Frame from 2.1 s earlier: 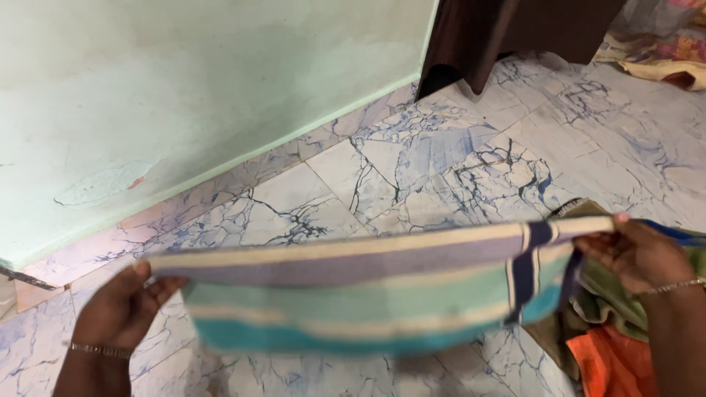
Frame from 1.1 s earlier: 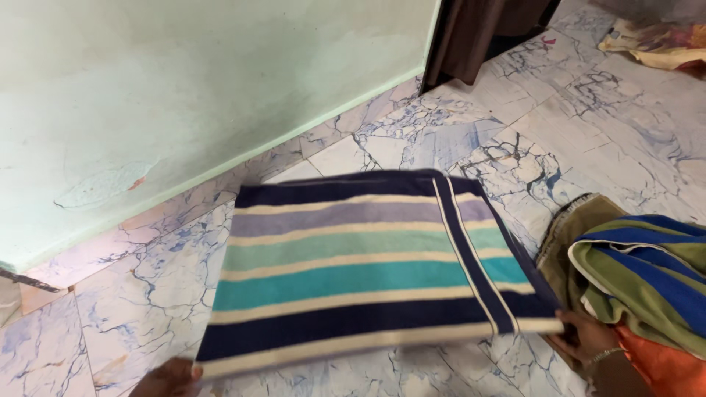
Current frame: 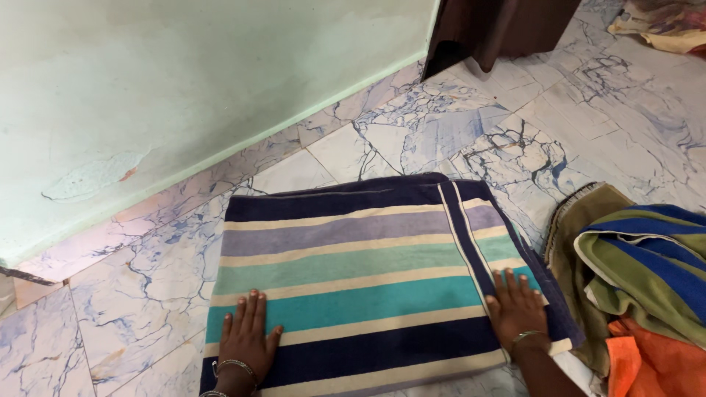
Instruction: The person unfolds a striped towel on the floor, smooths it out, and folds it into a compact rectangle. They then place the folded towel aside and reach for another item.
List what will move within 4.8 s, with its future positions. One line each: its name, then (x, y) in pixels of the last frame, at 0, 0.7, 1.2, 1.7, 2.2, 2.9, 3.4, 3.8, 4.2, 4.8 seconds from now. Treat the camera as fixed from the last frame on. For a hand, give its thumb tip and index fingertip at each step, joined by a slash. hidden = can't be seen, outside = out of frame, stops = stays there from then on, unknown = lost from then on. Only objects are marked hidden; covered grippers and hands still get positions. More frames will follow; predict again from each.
left hand: (281, 327)/(264, 294) (318, 310)/(317, 278) (262, 308)/(249, 278) (375, 308)/(368, 274) (279, 289)/(266, 265) (266, 290)/(249, 268) (374, 304)/(356, 277) (349, 320)/(338, 283) (253, 312)/(239, 284) (332, 312)/(331, 279)
right hand: (481, 295)/(492, 268) (337, 321)/(336, 288) (484, 284)/(497, 259) (380, 294)/(375, 268) (478, 281)/(491, 258) (389, 335)/(398, 297) (449, 310)/(463, 281) stops

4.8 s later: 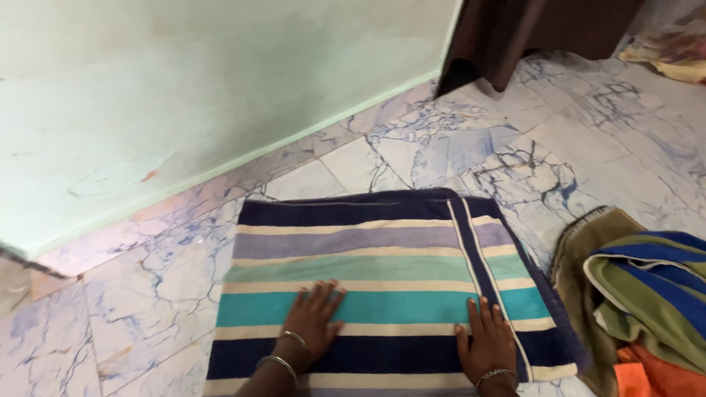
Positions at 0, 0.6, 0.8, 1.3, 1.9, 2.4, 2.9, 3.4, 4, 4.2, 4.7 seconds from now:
left hand: (340, 322)/(339, 289) (345, 328)/(333, 289) (366, 340)/(360, 303) (370, 347)/(361, 302) (372, 348)/(362, 303) (372, 347)/(362, 302) (372, 349)/(364, 303) (373, 348)/(363, 302) (374, 348)/(362, 310) (371, 352)/(364, 305) (373, 349)/(364, 303)
right hand: (459, 326)/(472, 298) (459, 326)/(473, 299) (459, 325)/(474, 298) (637, 309)/(637, 285) (625, 314)/(629, 305) (628, 315)/(635, 308) (628, 316)/(638, 310) (631, 315)/(645, 311) (408, 345)/(419, 295) (338, 378)/(342, 328) (472, 318)/(490, 294)

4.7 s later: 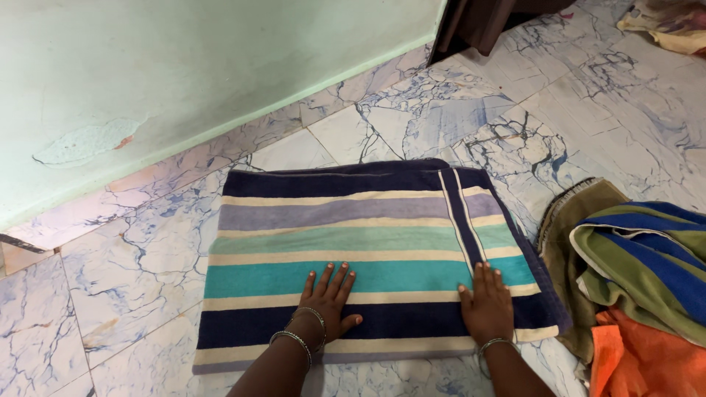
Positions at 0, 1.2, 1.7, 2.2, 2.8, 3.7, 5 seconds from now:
navy, teal and lavender striped towel: (373, 260) (373, 260) (370, 267) (376, 275) (384, 209) (375, 293) (377, 283)
left hand: (361, 317)/(352, 274) (355, 336)/(351, 288) (224, 278)/(201, 269) (219, 277)/(219, 275) (181, 249)/(185, 238) (209, 281)/(200, 274) (222, 258)/(220, 235)
right hand: (458, 287)/(476, 264) (436, 303)/(439, 287) (496, 256)/(528, 244) (524, 270)/(522, 277) (582, 240)/(587, 217) (543, 277)/(551, 277) (506, 248)/(511, 242)

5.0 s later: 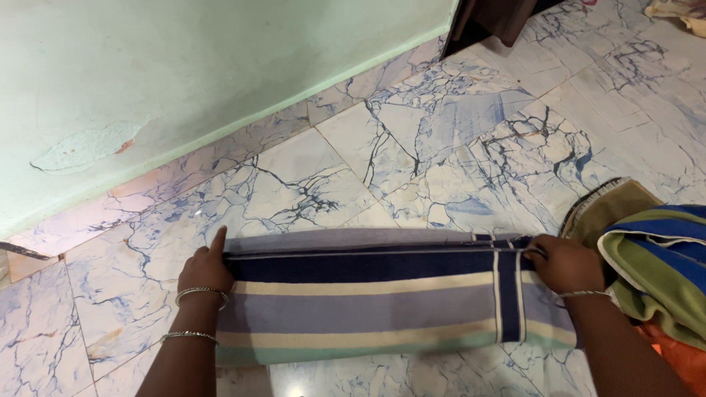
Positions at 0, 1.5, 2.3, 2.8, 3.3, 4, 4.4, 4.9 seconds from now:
left hand: (226, 265)/(224, 241) (302, 266)/(301, 246) (362, 297)/(352, 258) (349, 283)/(335, 246) (341, 279)/(326, 243) (326, 274)/(313, 237) (322, 285)/(303, 253) (256, 272)/(235, 244)
right hand: (526, 256)/(531, 249) (510, 227)/(525, 233) (362, 302)/(365, 264) (484, 247)/(502, 228) (400, 288)/(411, 254) (476, 279)/(495, 254) stops

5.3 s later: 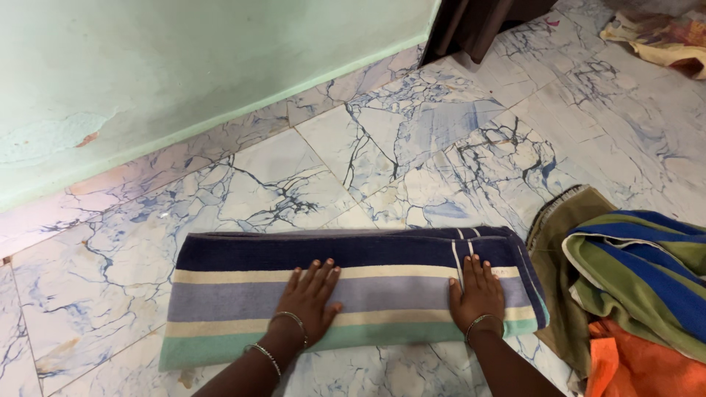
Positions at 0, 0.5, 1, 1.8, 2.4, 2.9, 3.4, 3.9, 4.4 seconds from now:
left hand: (339, 301)/(334, 265) (219, 275)/(202, 246) (366, 324)/(361, 282) (305, 295)/(298, 257) (308, 296)/(299, 259) (307, 295)/(298, 258) (307, 295)/(299, 258) (307, 295)/(299, 258) (257, 277)/(256, 236)
right hand: (454, 280)/(469, 256) (453, 280)/(468, 256) (454, 279)/(468, 256) (310, 326)/(314, 288) (461, 277)/(481, 255) (319, 314)/(325, 274) (462, 276)/(479, 254) (344, 312)/(349, 275) (446, 270)/(439, 245)

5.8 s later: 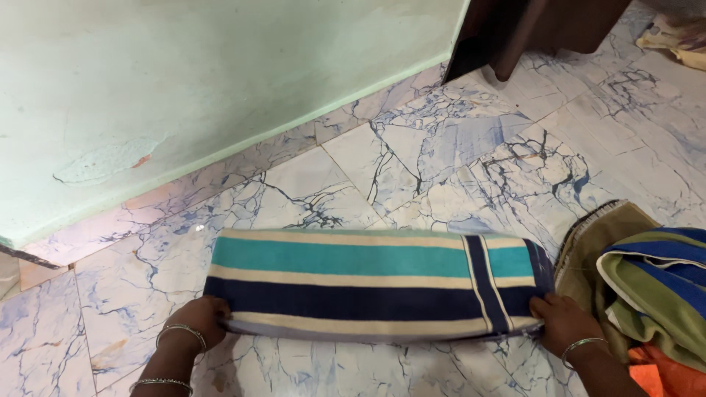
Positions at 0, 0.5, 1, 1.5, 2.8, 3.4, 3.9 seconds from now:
navy, teal and lavender striped towel: (377, 285) (382, 314) stops
left hand: (216, 329)/(225, 319) (320, 364)/(322, 307) (351, 316)/(342, 277) (270, 288)/(246, 260) (277, 304)/(261, 271) stops
right hand: (542, 332)/(536, 312) (467, 334)/(462, 313) (395, 302)/(404, 271) (503, 302)/(518, 278) (340, 308)/(349, 272) (506, 300)/(533, 284) (357, 317)/(378, 283)

